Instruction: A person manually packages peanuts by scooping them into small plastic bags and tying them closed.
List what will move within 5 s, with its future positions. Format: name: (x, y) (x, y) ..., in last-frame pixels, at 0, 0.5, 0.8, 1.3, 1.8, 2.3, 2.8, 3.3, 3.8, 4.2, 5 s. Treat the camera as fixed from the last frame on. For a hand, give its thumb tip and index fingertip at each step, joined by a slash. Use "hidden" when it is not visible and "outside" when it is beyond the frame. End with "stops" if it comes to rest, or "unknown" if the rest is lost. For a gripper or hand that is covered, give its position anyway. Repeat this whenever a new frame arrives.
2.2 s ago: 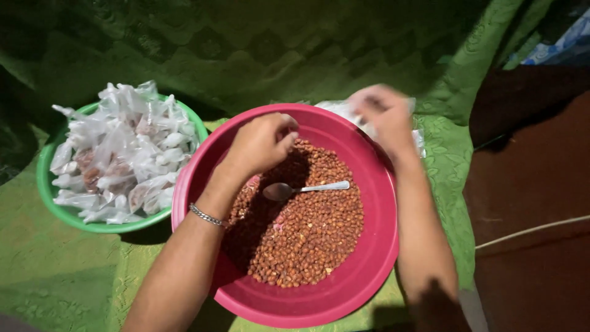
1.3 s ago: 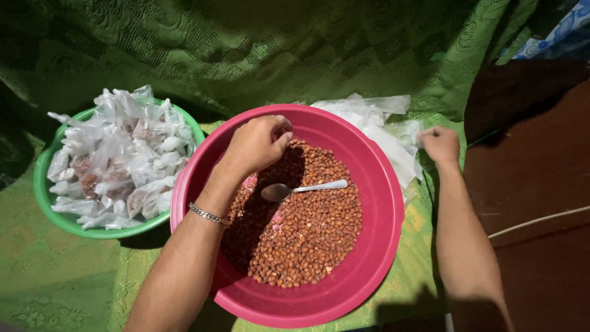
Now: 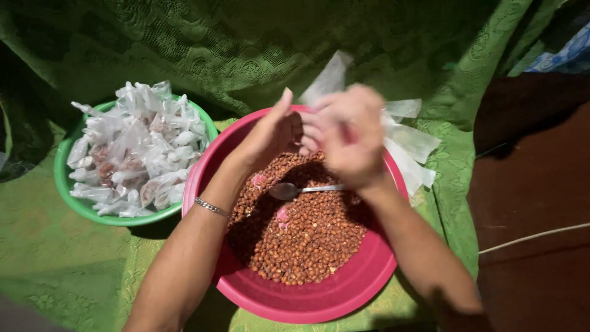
metal spoon: (307, 189) (307, 189) (307, 189) (307, 189) (307, 189) (307, 189) (307, 189) (307, 189) (305, 189) (304, 173) (307, 214)
small clear plastic bag: (324, 83) (292, 151) (283, 162) (284, 192) (279, 154) (298, 133) (287, 147) (289, 152) (279, 145) stops
left hand: (289, 91)/(327, 123) (291, 123)/(286, 103) (279, 137)/(273, 133) (274, 149)/(265, 145) (283, 122)/(275, 110) (300, 129)/(300, 97) (297, 115)/(300, 111) (304, 118)/(304, 115) (289, 111)/(288, 108) stops
right hand: (319, 110)/(319, 122) (272, 211)/(258, 201) (273, 209)/(263, 202) (301, 165)/(300, 147) (303, 131)/(302, 123) (310, 133)/(314, 126) (314, 125)/(310, 123) (311, 130)/(320, 126) (312, 193)/(313, 186) (318, 179)/(316, 177) (311, 216)/(316, 207)

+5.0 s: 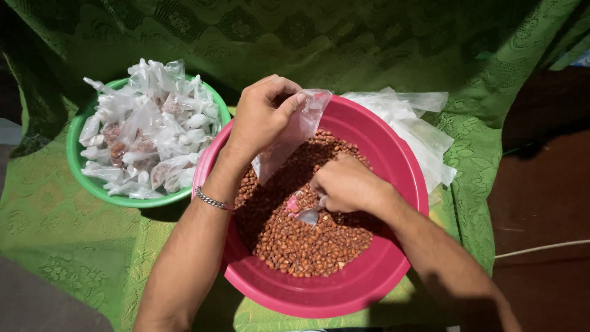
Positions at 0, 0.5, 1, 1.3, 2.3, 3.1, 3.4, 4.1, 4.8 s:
metal spoon: (319, 207) (313, 219) (343, 191) (385, 176) (365, 168) (378, 146) (388, 127) (385, 137) (367, 192)
small clear plastic bag: (290, 136) (289, 145) (291, 169) (298, 176) (296, 170) (297, 167) (298, 158) (312, 155) (315, 157)
left hand: (302, 97)/(302, 95) (307, 113)/(308, 107) (321, 148)/(321, 149) (314, 158)/(325, 167) (329, 149)/(330, 148) (338, 135)/(337, 131) (327, 118)/(325, 118) (339, 127)/(337, 119) (336, 130)/(337, 124)
right hand: (323, 209)/(329, 200) (314, 219)/(324, 211) (355, 196)/(360, 190) (397, 174)/(399, 181) (374, 171)/(379, 173) (386, 151)/(393, 147) (397, 126)/(411, 132) (361, 138)/(366, 131) (375, 196)/(385, 196)

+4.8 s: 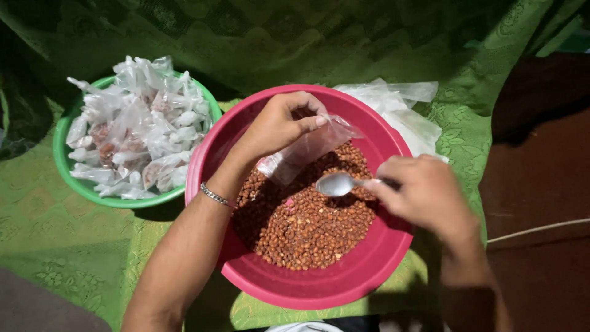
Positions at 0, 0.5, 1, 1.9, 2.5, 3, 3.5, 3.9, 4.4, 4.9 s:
metal spoon: (360, 183) (321, 230) (331, 237) (396, 146) (389, 130) (391, 119) (311, 185) (312, 191) stops
small clear plastic bag: (307, 150) (308, 156) (309, 153) (303, 156) (302, 157) (301, 153) (303, 122) (303, 111) (335, 106) (350, 104)
left hand: (327, 122)/(328, 115) (335, 143)/(337, 134) (333, 138)/(335, 129) (332, 136)/(333, 131) (332, 138)/(333, 134) (329, 129)/(329, 122) (307, 96)/(307, 87) (296, 81)/(294, 73) (343, 108)/(344, 109) (331, 102)/(326, 133)
right hand: (368, 186)/(378, 186) (323, 231)/(333, 230) (333, 241)/(346, 237) (401, 145)/(426, 163) (388, 131)/(411, 129) (416, 128)/(420, 140) (316, 185)/(317, 183) (311, 181)/(324, 172) (324, 107)/(326, 121) (362, 87)/(358, 104)

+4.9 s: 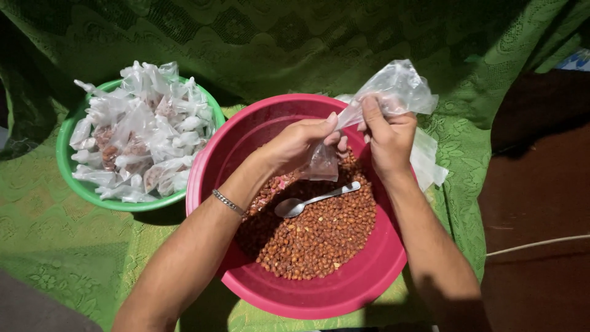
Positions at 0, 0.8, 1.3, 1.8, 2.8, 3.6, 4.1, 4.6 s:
small clear plastic bag: (355, 115) (325, 122) (333, 137) (320, 149) (324, 156) (329, 112) (318, 117) (317, 143)
left hand: (336, 113)/(331, 142) (321, 129)/(313, 143) (335, 136)/(323, 152) (326, 145)/(321, 151) (322, 158)/(322, 154) (324, 115)/(323, 113) (323, 118)/(320, 115) (326, 139)/(326, 140)
right hand: (367, 98)/(362, 115) (324, 146)/(326, 93) (332, 153)/(317, 130) (332, 135)/(329, 143) (325, 138)/(326, 154) (324, 124)/(325, 137) (308, 149)/(312, 151) (320, 136)/(323, 135)

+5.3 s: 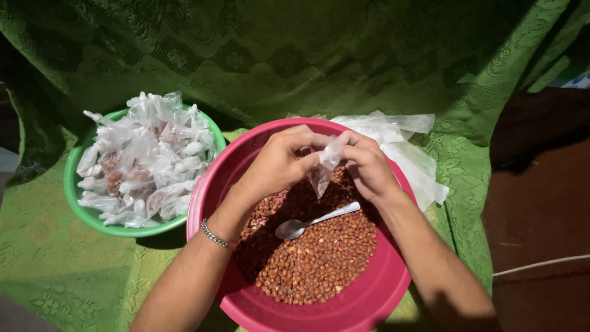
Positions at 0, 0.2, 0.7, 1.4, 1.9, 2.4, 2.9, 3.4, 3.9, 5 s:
small clear plastic bag: (324, 166) (323, 169) (318, 164) (179, 98) (183, 119) (187, 138) stops
small clear plastic bag: (406, 123) (406, 123) (406, 123) (406, 123) (406, 123) (406, 123) (406, 123) (401, 111) (377, 81) (348, 123)
left hand: (325, 160)/(334, 144) (324, 160)/(330, 149) (311, 147)/(308, 134) (165, 96)/(159, 93) (204, 101)/(176, 90) (277, 118)/(282, 110) (308, 151)/(308, 143) (304, 149)/(305, 141) (300, 143)/(301, 140) (305, 150)/(305, 144)
right hand: (329, 155)/(328, 154) (334, 158)/(333, 156) (318, 163)/(320, 163) (314, 162)/(312, 155) (315, 163)/(313, 158) (308, 196)/(309, 193) (455, 124)/(461, 120) (451, 100)/(456, 102) (408, 45)/(414, 42) (416, 199)/(419, 178)

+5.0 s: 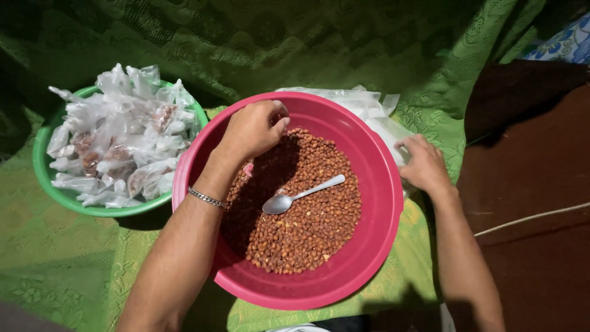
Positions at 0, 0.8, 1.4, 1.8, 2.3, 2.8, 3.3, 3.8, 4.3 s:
small clear plastic bag: (391, 135) (403, 137) (397, 138) (396, 138) (395, 135) (445, 136) (340, 99) (273, 98) (304, 140)
left hand: (286, 123)/(286, 118) (286, 125)/(286, 118) (288, 124)/(288, 121) (286, 125)/(287, 120) (285, 123)/(284, 121) (285, 122)/(286, 121) (327, 128)/(322, 103) (264, 71)/(263, 76) (298, 131)/(301, 111)
right hand: (396, 171)/(398, 151) (426, 148)/(430, 143) (412, 155)/(415, 154) (413, 150)/(416, 149) (413, 140)/(413, 137) (463, 136)/(463, 142) (361, 106)/(357, 104) (287, 151)/(284, 150) (308, 135)/(307, 144)

